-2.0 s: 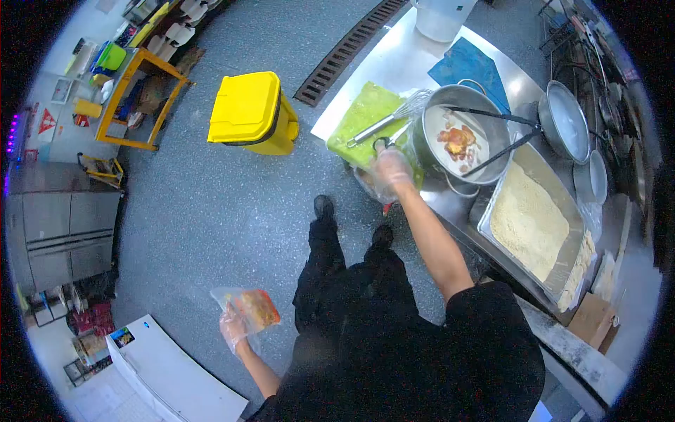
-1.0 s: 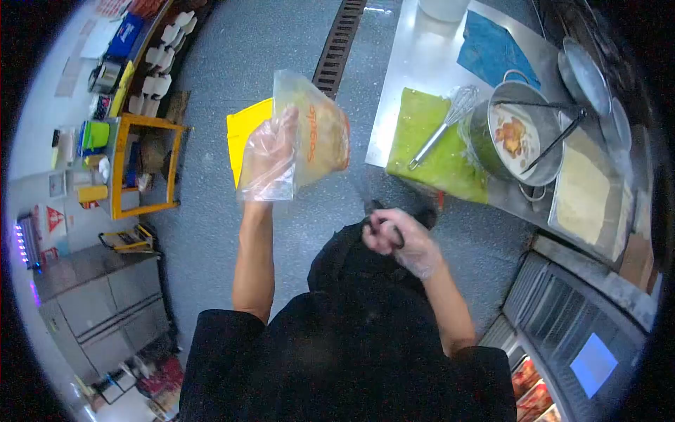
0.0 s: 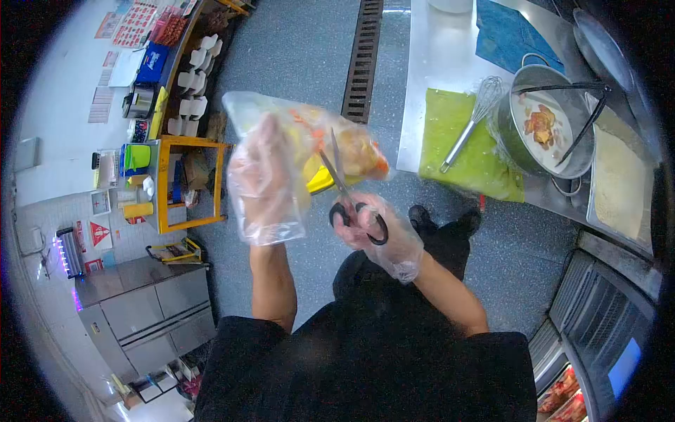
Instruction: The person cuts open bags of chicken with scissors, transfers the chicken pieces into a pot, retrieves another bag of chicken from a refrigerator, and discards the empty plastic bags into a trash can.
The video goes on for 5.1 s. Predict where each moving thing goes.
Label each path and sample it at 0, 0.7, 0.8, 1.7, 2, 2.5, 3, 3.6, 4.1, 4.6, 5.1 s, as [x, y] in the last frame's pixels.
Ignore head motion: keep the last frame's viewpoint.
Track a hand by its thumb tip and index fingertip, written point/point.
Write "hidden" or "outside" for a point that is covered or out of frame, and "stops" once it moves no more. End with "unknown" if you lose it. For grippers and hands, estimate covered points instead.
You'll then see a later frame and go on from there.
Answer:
clear and orange plastic chicken bag: [314, 139] [309, 149] [314, 147] [305, 165] [315, 170] [316, 185] [326, 195] [340, 192] [331, 199] [349, 210] [335, 213]
black-handled scissors: [346, 194] [356, 206] [358, 204] [371, 224] [370, 225] [369, 250] [365, 243] [361, 225] [372, 235] [375, 229] [409, 183]
left hand: [264, 116]/[285, 129] [263, 129]/[279, 137] [273, 130]/[287, 138] [241, 139]/[261, 142] [270, 151]/[287, 156] [269, 167]/[284, 175] [268, 179]/[287, 185] [313, 213]/[317, 226] [296, 206]/[305, 222] [333, 230]/[332, 244] [296, 208]/[302, 217]
right hand: [368, 210]/[338, 220] [372, 214]/[353, 230] [372, 215]/[353, 230] [382, 241]/[369, 248] [380, 229]/[374, 248] [377, 270]/[370, 272] [376, 249]/[353, 260] [369, 232]/[365, 247] [397, 239]/[358, 257] [386, 226]/[373, 250] [409, 185]/[403, 196]

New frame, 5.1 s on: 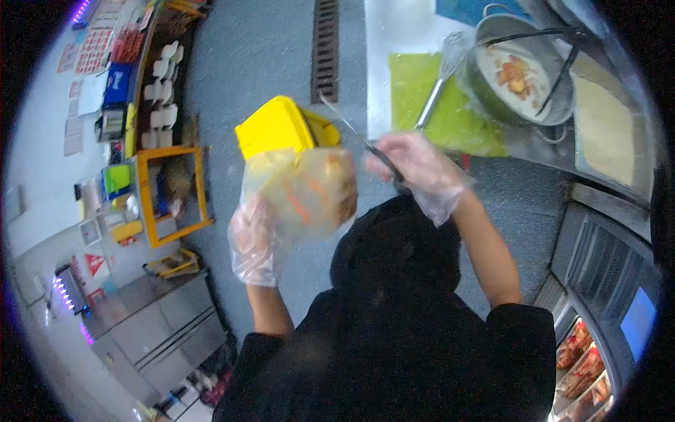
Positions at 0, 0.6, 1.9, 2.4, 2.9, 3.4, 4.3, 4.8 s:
clear and orange plastic chicken bag: [302, 192] [306, 181] [528, 93] [553, 102] [540, 105] [513, 110] [525, 122] [504, 124]
black-handled scissors: [369, 146] [426, 106] hidden hidden hidden hidden hidden hidden
raw chicken piece: hidden hidden hidden [586, 67] [576, 73] [587, 57] [562, 55] hidden
raw chicken piece: hidden hidden hidden hidden hidden hidden [563, 98] [568, 70]
left hand: [259, 194]/[269, 202] [268, 188]/[279, 179] [491, 139]/[470, 90] [520, 153]/[498, 104] [527, 139]/[505, 105] [484, 164]/[470, 125] [506, 157]/[491, 122] [481, 176]/[466, 144]
right hand: [373, 149]/[371, 162] [331, 221]/[312, 209] [582, 99]/[565, 85] [591, 79]/[576, 72] [587, 83]/[571, 52] [597, 65]/[585, 45] [566, 100]/[543, 85] [564, 68]/[551, 52]

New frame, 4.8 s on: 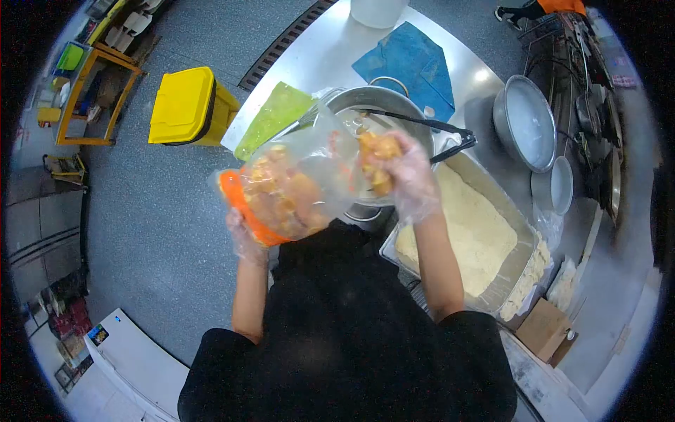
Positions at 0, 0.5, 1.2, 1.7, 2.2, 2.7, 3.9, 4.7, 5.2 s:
clear and orange plastic chicken bag: [290, 181] [294, 178] [315, 177] [320, 181] [299, 176] [270, 174] [274, 166] [284, 170] [327, 192]
raw chicken piece: [377, 160] [374, 135] hidden hidden hidden hidden hidden hidden hidden
raw chicken piece: hidden hidden hidden [358, 178] [394, 148] [394, 152] [399, 139] [375, 144] [375, 144]
left hand: [233, 211]/[245, 182] [242, 209]/[254, 175] [282, 191]/[284, 170] [269, 190]/[284, 167] [237, 196]/[265, 162] [210, 215]/[227, 181] [215, 212]/[232, 173] [223, 207]/[236, 174] [280, 205]/[297, 174]
right hand: [370, 156]/[368, 137] [377, 138]/[383, 127] [346, 196]/[338, 172] [355, 203]/[345, 171] [375, 159]/[377, 121] [401, 140]/[385, 134] [400, 147]/[390, 133] [397, 147]/[402, 127] [366, 192]/[370, 166]

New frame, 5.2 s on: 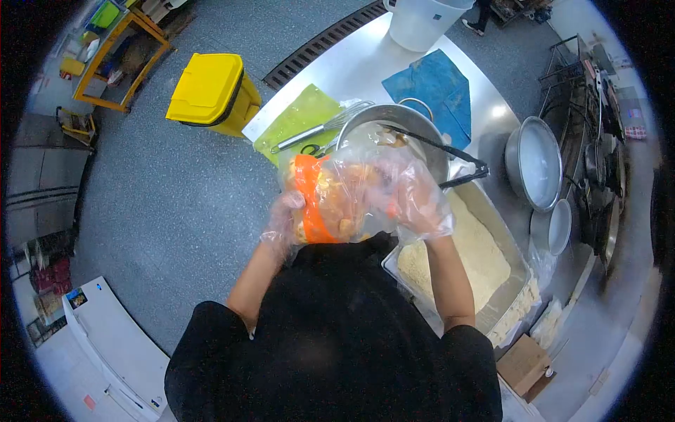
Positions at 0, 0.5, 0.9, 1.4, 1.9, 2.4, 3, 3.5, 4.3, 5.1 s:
clear and orange plastic chicken bag: [348, 196] [351, 190] [341, 188] [321, 184] [298, 181] [277, 163] [330, 195] [335, 189] [334, 183] [348, 174]
raw chicken piece: hidden hidden [385, 188] [375, 181] [344, 183] [446, 148] [417, 148] [398, 148] hidden hidden
raw chicken piece: hidden hidden hidden hidden hidden hidden hidden [382, 194] [406, 165] [413, 151]
left hand: [303, 200]/[321, 175] [298, 192]/[314, 168] [281, 193]/[302, 170] unknown
right hand: [388, 202]/[394, 179] [366, 197]/[377, 171] [384, 204]/[397, 181] [360, 195]/[365, 168] [351, 202]/[355, 177] [459, 147]/[460, 129] [359, 194]/[355, 169] [370, 195]/[373, 177] [390, 175]/[408, 161] [402, 166]/[404, 138]

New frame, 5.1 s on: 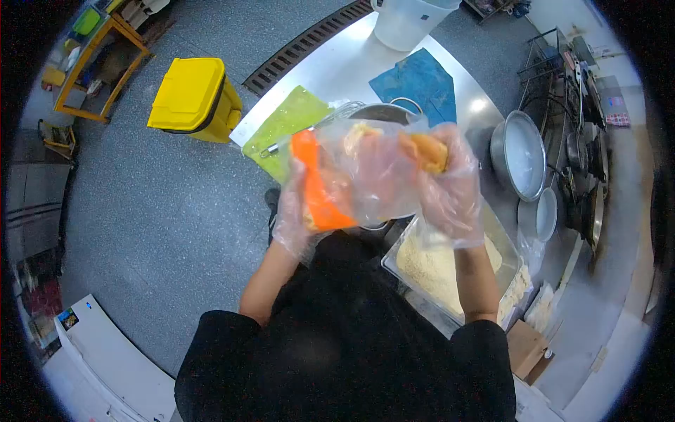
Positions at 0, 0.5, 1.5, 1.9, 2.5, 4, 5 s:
clear and orange plastic chicken bag: [350, 175] [350, 173] [347, 182] [334, 179] [278, 163] [345, 186] [339, 170]
raw chicken piece: [424, 151] [398, 167] hidden hidden hidden hidden hidden
left hand: [297, 165]/[320, 148] [330, 188]/[340, 166] [324, 197]/[333, 183] [304, 193]/[310, 169] [235, 185]/[250, 163] [293, 201]/[305, 175] [311, 187]/[300, 159]
right hand: [414, 166]/[415, 139] [388, 187]/[392, 163] [370, 195]/[370, 167] [369, 175]/[366, 148] [408, 164]/[406, 161] [403, 190]/[396, 180] [417, 179]/[405, 152]

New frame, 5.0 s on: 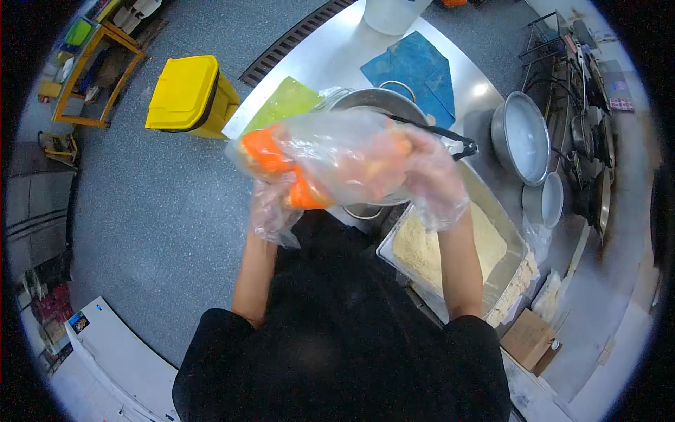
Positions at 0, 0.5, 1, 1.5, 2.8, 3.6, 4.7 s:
clear and orange plastic chicken bag: [322, 158] [291, 139] [335, 147] [321, 165] [281, 125] [281, 127] [352, 162]
raw chicken piece: [382, 160] [419, 136] [347, 178] [356, 175] [416, 155] [420, 137] hidden
left hand: [293, 177]/[282, 149] [255, 175]/[249, 152] [339, 173]/[306, 131] [340, 182]/[316, 138] [230, 174]/[238, 146] [226, 175]/[235, 145] [324, 154]/[326, 159]
right hand: [398, 163]/[385, 134] [418, 153]/[429, 126] [339, 186]/[340, 166] [349, 189]/[355, 168] [404, 160]/[412, 154] [425, 142]/[407, 134] [355, 157]/[353, 130]

